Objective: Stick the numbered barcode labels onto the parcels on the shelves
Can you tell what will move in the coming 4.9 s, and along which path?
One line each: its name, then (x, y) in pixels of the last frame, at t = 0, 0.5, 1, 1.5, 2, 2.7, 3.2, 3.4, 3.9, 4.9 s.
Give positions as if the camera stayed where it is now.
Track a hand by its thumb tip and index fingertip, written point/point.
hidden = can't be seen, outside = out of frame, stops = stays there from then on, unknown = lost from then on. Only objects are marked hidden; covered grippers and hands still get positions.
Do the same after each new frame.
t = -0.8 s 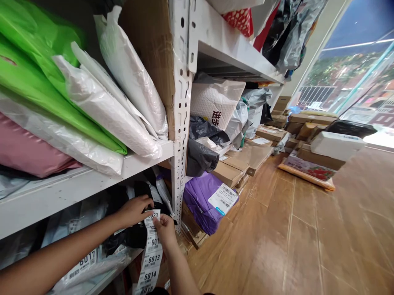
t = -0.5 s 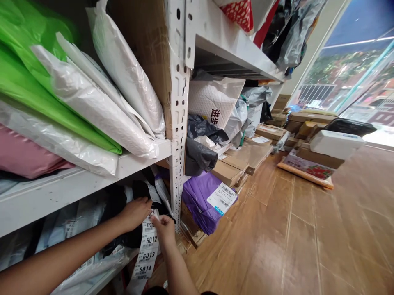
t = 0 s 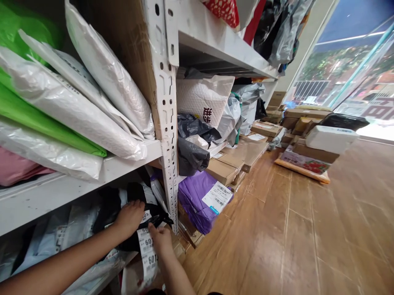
strip of numbered barcode labels: (149, 257) (162, 261) (157, 243) (154, 244) (151, 242) (152, 243) (160, 251) (167, 253) (151, 256) (164, 248)
white barcode label 6024: (144, 232) (153, 233) (158, 219) (157, 218) (156, 217) (151, 215) (152, 215) (152, 220) (154, 214) hidden
left hand: (140, 210)/(140, 210) (151, 203)/(154, 208) (149, 210)/(147, 217) (149, 211)/(148, 218) (149, 207)/(154, 205) (152, 210)/(152, 211) (152, 214)/(154, 215) (153, 215)/(156, 214) (138, 226)/(137, 222) (161, 210)/(158, 199)
right hand: (144, 222)/(154, 235) (154, 228)/(164, 233) (158, 216)/(159, 216) (158, 218)/(157, 216) (158, 218)/(155, 216) (154, 219)/(156, 227) (165, 233)/(163, 235) (170, 236)/(168, 238) (160, 230)/(158, 244) (171, 224)/(166, 228)

